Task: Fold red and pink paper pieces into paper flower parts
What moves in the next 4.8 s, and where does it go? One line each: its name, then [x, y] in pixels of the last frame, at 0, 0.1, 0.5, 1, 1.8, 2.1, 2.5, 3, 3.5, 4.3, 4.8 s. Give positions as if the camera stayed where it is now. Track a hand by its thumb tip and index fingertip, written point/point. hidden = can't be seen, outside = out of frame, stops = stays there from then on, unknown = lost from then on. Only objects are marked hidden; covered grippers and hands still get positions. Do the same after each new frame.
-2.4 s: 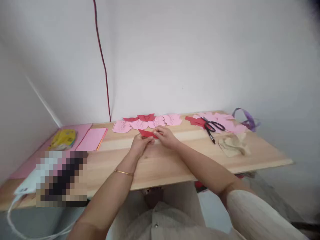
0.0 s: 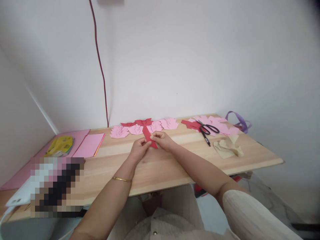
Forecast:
left hand: [152, 142]/[148, 146] [152, 142]/[148, 147] [153, 144]/[151, 148] [150, 141]/[148, 142] [148, 139]/[145, 141] [149, 140]/[148, 139] [148, 139]/[147, 140] [147, 138]/[145, 140] [147, 137]/[146, 138] [149, 139]/[148, 140] [154, 144]/[149, 147]

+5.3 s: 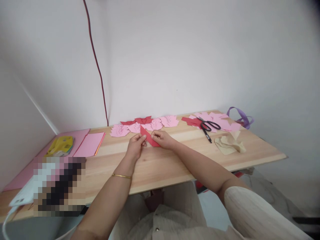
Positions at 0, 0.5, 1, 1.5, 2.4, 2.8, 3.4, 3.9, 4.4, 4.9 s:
left hand: [147, 135]/[144, 140] [152, 140]/[149, 142] [153, 141]/[150, 142] [150, 137]/[148, 138] [148, 136]/[144, 138] [149, 137]/[146, 138] [150, 138]/[147, 138] [148, 136]/[145, 138] [148, 137]/[145, 138] [149, 137]/[148, 139]

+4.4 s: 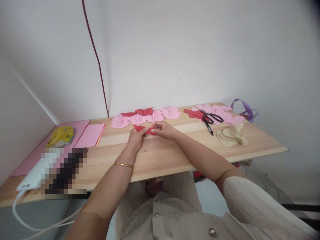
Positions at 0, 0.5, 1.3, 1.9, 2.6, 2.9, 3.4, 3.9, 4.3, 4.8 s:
red folded paper piece: [143, 129] [147, 132] [150, 127] [151, 126] [151, 125] [151, 128] [152, 129] [150, 127] [149, 127] [146, 124]
left hand: [149, 128]/[145, 129] [150, 128]/[148, 131] [150, 130]/[146, 130] [151, 129]/[148, 132] [150, 131]/[148, 130] [148, 127]/[147, 131] [151, 128]/[147, 133] [154, 133]/[151, 132] [151, 130]/[148, 133] [146, 127]/[143, 130]
right hand: [152, 132]/[152, 130] [151, 131]/[153, 131] [153, 126]/[155, 127] [154, 125]/[155, 127] [153, 129]/[153, 129] [155, 126]/[152, 127] [153, 127]/[155, 130] [152, 128]/[153, 130] [152, 129]/[153, 129] [154, 134]/[150, 128]

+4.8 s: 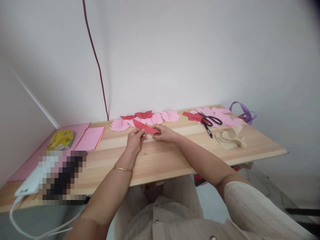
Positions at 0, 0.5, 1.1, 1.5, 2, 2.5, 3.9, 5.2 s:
left hand: [146, 130]/[143, 133] [149, 132]/[147, 134] [149, 131]/[147, 132] [150, 131]/[149, 132] stops
right hand: [153, 137]/[149, 131] [152, 135]/[150, 132] [152, 130]/[152, 129] stops

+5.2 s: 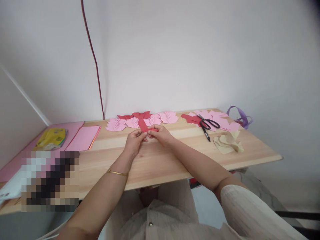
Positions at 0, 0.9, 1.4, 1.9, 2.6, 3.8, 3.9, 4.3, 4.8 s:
red folded paper piece: [145, 127] [148, 129] [149, 129] [148, 131] [148, 133] [146, 140] stops
left hand: [148, 134]/[147, 133] [148, 134]/[146, 135] [149, 136]/[147, 138] [147, 134]/[144, 135] [146, 133]/[145, 134] [144, 135]/[141, 137] stops

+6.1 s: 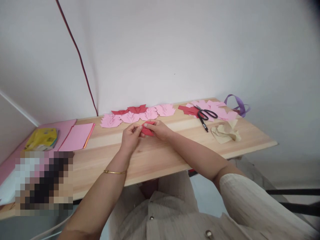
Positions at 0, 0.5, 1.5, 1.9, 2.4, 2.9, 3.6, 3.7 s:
red folded paper piece: [147, 130] [144, 121] stops

